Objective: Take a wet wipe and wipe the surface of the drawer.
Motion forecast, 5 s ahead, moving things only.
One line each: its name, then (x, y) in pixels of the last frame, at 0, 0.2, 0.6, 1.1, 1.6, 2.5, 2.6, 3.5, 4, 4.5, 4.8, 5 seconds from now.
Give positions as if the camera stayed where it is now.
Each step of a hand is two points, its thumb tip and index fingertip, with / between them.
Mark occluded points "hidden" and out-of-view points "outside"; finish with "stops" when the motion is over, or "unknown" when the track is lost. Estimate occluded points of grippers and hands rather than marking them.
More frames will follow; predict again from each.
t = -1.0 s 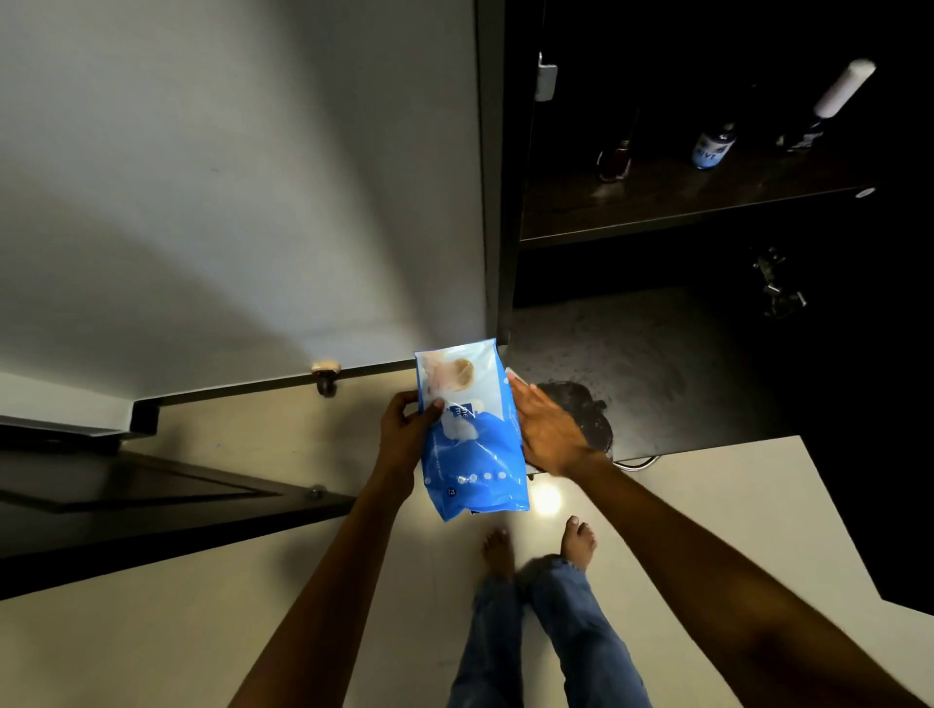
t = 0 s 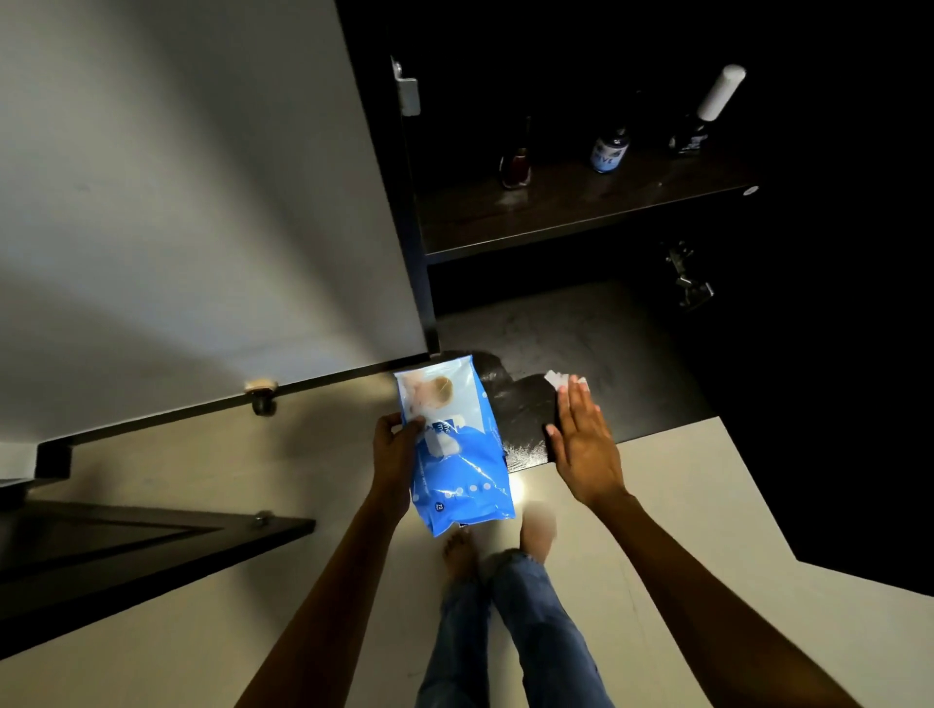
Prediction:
blue wet wipes pack: (454, 444) (479, 436) (489, 436) (491, 422) (490, 424) (496, 438) (496, 440) (499, 424) stops
white wet wipe: (563, 384) (542, 422) (560, 371) (553, 389) (541, 324) (467, 316) (450, 333) (544, 307) (582, 306) (631, 262) (573, 347) (634, 329)
left hand: (422, 421)/(419, 420) (450, 413)/(439, 420) (459, 417)/(438, 410) (441, 411)/(417, 400) (495, 430)/(495, 395) (503, 406)/(496, 373) (503, 410)/(494, 379) (509, 358)/(502, 334) (539, 345)/(538, 327) (561, 350)/(546, 339) (548, 368)/(533, 381) (543, 365)/(550, 349)
right hand: (550, 422)/(564, 386) (541, 465)/(541, 427) (554, 418)/(558, 374) (554, 435)/(552, 386) (540, 368)/(542, 325) (474, 323)/(466, 320) (460, 340)/(453, 337) (535, 346)/(531, 304) (576, 341)/(578, 303) (606, 294)/(631, 268) (576, 380)/(568, 351) (622, 357)/(629, 330)

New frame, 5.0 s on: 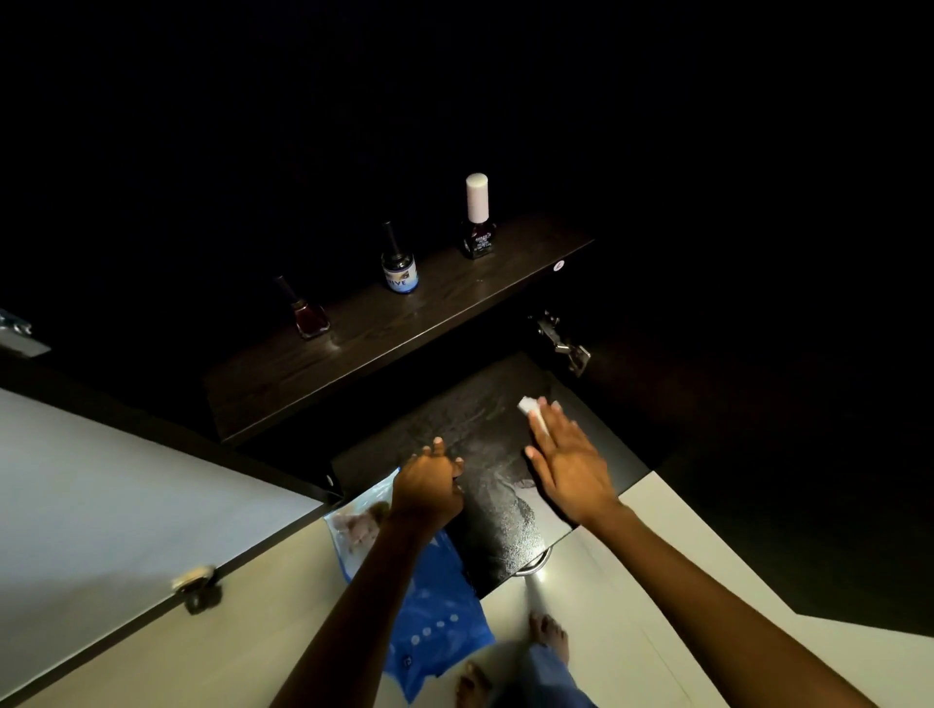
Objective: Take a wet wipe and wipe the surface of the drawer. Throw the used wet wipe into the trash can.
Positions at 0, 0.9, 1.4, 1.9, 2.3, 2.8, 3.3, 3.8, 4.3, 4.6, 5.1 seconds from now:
white wet wipe: (533, 410) (517, 482) (527, 453) (515, 391) (574, 411) (588, 434) (524, 424) (617, 459) (549, 591) outside outside
left hand: (454, 478)/(459, 456) (472, 467)/(465, 453) (494, 470)/(497, 462) (512, 477)/(508, 448) (514, 485)/(509, 458) (519, 501)/(525, 489) (514, 520)/(521, 503) (529, 533)/(528, 521) (538, 616)/(532, 583) outside outside
right hand: (527, 446)/(532, 410) (531, 533)/(537, 475) (526, 507)/(531, 455) (516, 426)/(525, 390) (564, 465)/(581, 418) (576, 484)/(586, 439) (518, 471)/(530, 421) (637, 509)/(626, 462) (568, 590)/(558, 577) outside outside

